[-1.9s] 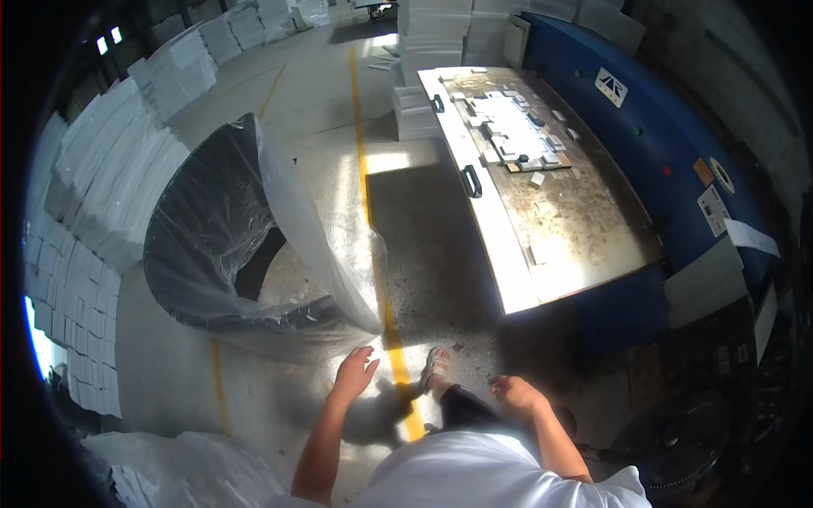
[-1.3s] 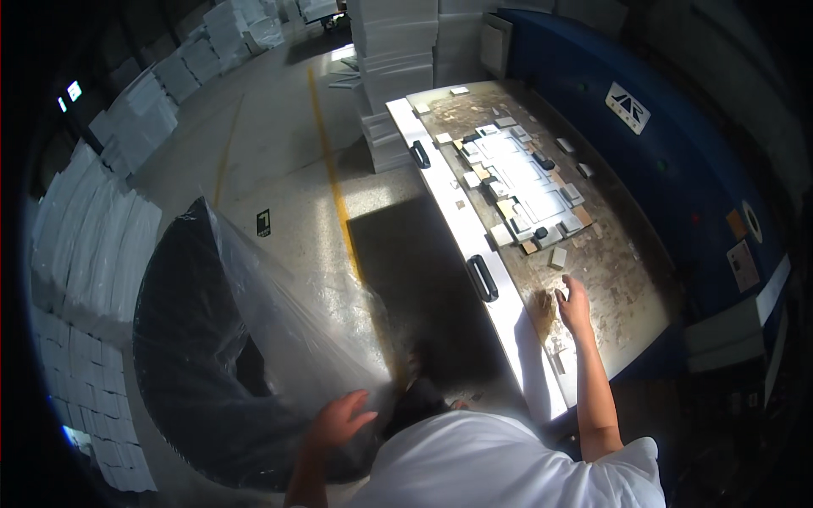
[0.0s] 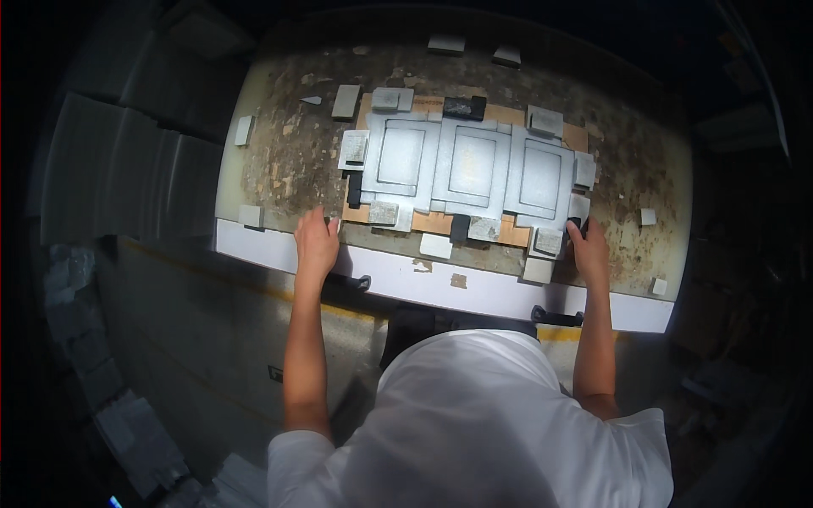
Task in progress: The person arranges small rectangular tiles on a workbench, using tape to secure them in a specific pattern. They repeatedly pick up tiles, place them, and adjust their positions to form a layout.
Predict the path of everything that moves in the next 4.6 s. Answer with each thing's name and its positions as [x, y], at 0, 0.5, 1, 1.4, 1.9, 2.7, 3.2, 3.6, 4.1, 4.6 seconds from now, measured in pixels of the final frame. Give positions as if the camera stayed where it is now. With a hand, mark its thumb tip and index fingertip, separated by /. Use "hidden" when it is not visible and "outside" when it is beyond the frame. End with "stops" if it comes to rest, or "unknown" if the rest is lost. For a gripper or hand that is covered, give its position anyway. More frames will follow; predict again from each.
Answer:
small foam tile with taped underside: [537, 269] [537, 269] [537, 269] [537, 269] [537, 269] [537, 269] [544, 266] [545, 267] [551, 327] [585, 297]
left hand: [334, 219]/[321, 209] [348, 175]/[341, 169] [356, 191]/[351, 192] [342, 188]/[346, 178] [349, 177]/[351, 178] [332, 210]/[335, 197] [315, 219]/[317, 206] [308, 229]/[307, 217] [396, 257]/[403, 247] [515, 284]/[530, 269]
right hand: [571, 222]/[581, 219] [585, 221]/[589, 223] [585, 225]/[589, 227] [575, 218]/[577, 224] [580, 220]/[584, 222] [548, 277]/[575, 268] [536, 261]/[560, 262] [537, 266]/[558, 266] [574, 330]/[556, 300] [591, 289]/[586, 285]

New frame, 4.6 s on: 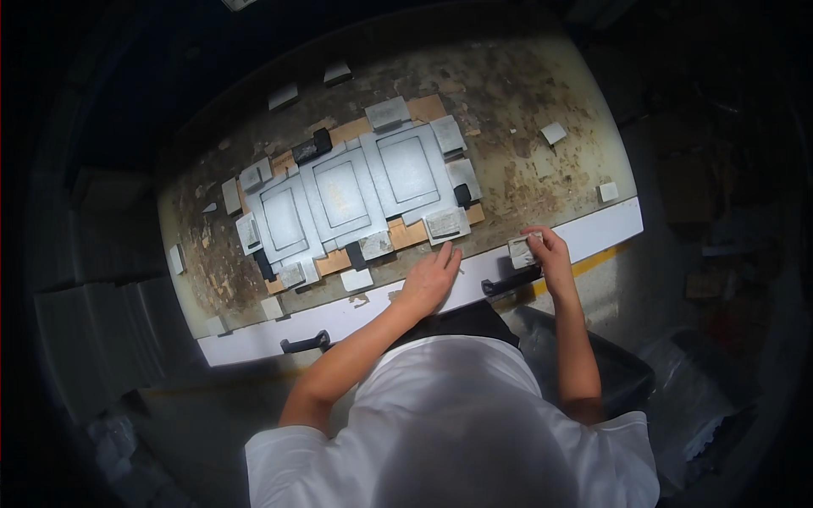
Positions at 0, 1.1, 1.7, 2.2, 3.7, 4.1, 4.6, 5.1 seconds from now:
small foam tile with taped underside: [522, 251] [542, 216] stops
left hand: [448, 273]/[456, 252] [424, 309]/[423, 306] [385, 327]/[385, 324] [306, 319]/[305, 314] [280, 279]/[276, 273] [285, 284]/[276, 278] [286, 289]/[276, 278] [283, 286]/[265, 270]
right hand: [528, 238]/[523, 236] [442, 247]/[453, 241] [454, 236]/[462, 236] [523, 218]/[535, 230] [486, 179]/[490, 177] [484, 178]/[488, 177] [485, 180]/[489, 179] [482, 184]/[487, 180]

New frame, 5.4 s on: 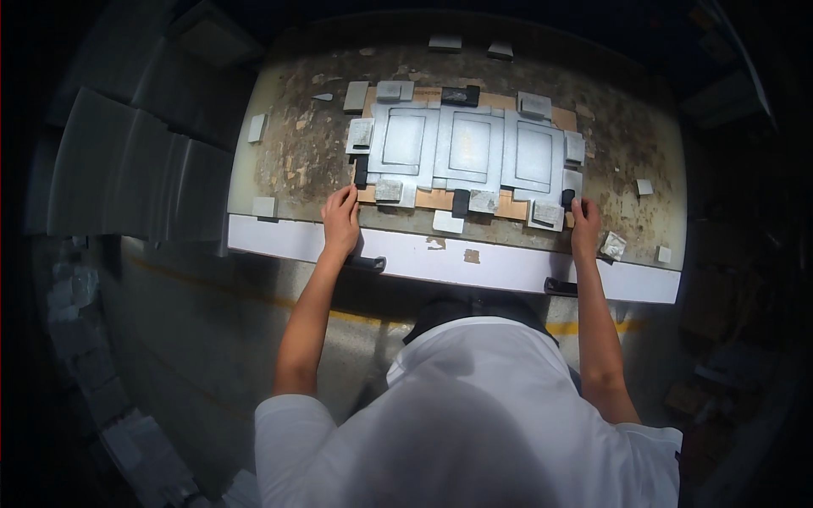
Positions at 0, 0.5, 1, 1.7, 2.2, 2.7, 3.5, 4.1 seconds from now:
left hand: [358, 208]/[355, 188] [361, 210]/[356, 192] [465, 228]/[440, 219] [464, 231]/[434, 214] [467, 231]/[436, 213] [345, 201]/[332, 192] [356, 199]/[354, 193] [357, 200]/[355, 194]

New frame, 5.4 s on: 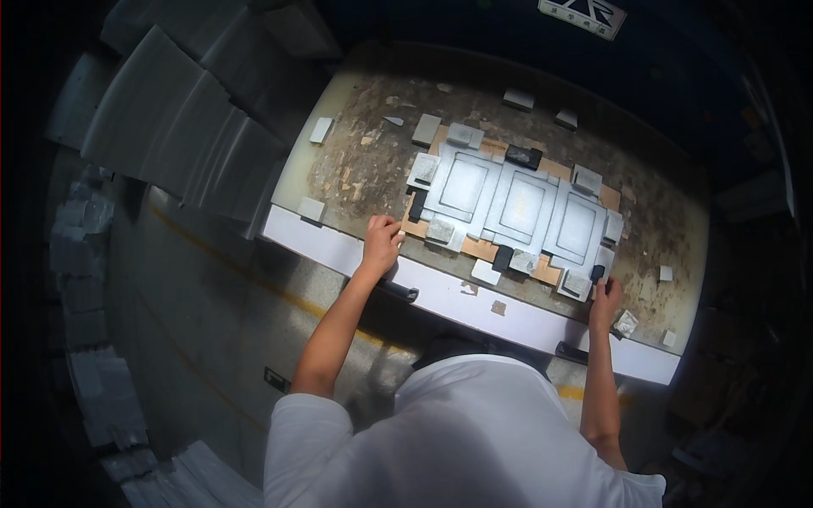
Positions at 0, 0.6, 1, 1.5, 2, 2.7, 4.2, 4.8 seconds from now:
small foam tile with taped underside: [626, 323] [626, 323] [620, 324] [569, 320] [537, 331] [529, 336] [633, 306] [623, 315]
left hand: [401, 237]/[401, 226] [404, 261]/[403, 248] [504, 301]/[506, 290] [558, 293]/[579, 310] [533, 297]/[552, 321] [536, 319]/[551, 320] [649, 300]/[646, 296] [631, 284]/[638, 263]
right hand: [599, 279]/[604, 275] [629, 329]/[652, 319] [611, 332]/[633, 313] [573, 335]/[588, 307] [558, 318]/[565, 315] [576, 327]/[573, 325] [672, 302]/[662, 312] [655, 330]/[670, 336]

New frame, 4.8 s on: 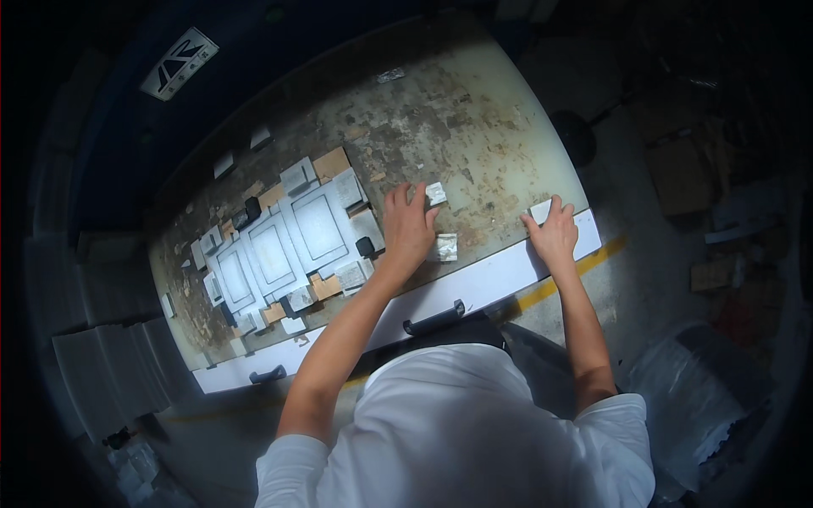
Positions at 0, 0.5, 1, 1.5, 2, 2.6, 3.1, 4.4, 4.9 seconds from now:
small white foam tile: [260, 137] [260, 137] [260, 137] [277, 131] [273, 135] [221, 216] [267, 265] [266, 175] [266, 175]
left hand: [434, 212]/[423, 186] [461, 262]/[451, 230] [308, 179]/[297, 163] [279, 134]/[278, 126] [274, 142]/[278, 134] [231, 231]/[226, 231] [271, 285]/[264, 278] [274, 140]/[271, 137] [278, 138]/[277, 135]
right hand: [529, 216]/[556, 204] [535, 214]/[557, 202] [562, 231]/[572, 225] [535, 321]/[540, 322] [517, 306]/[523, 305] [339, 234]/[339, 228] [284, 245]/[301, 247] [382, 206]/[376, 208] [380, 203]/[375, 204]

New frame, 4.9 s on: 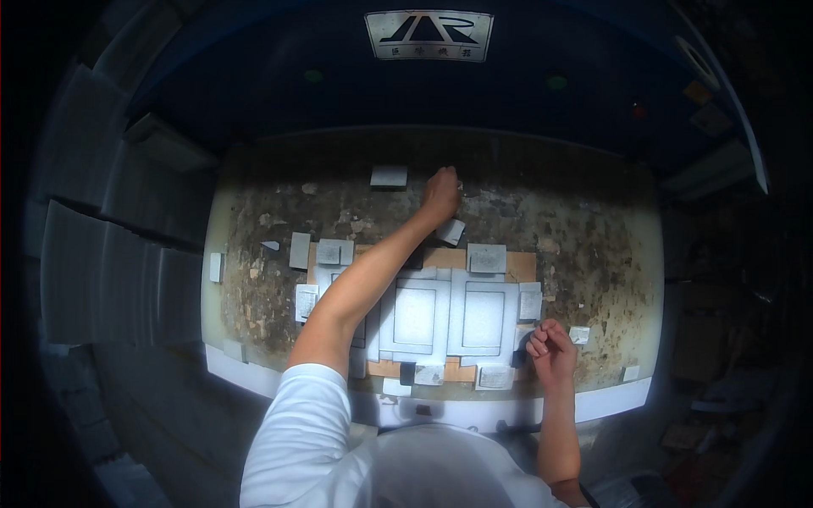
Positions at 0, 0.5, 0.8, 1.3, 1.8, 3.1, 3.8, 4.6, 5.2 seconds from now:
thick grey-white foam tile: [389, 175] [389, 175] [389, 175] [389, 175] [389, 175] [390, 193] [329, 223] [297, 309] [322, 294]
left hand: [453, 184]/[452, 179] [447, 169]/[439, 173] [459, 186]/[458, 181] [522, 286]/[514, 283] [510, 329]/[512, 316] [394, 198]/[405, 189] [312, 198]/[348, 200] [293, 277]/[326, 269] [326, 277]/[344, 254]
right hand: [552, 328]/[547, 327] [547, 323]/[541, 323] [546, 333]/[541, 331] [547, 325]/[537, 324] [523, 309]/[520, 315] [533, 345]/[528, 344] [519, 323]/[514, 336] [313, 283]/[315, 272] [336, 273]/[339, 274]

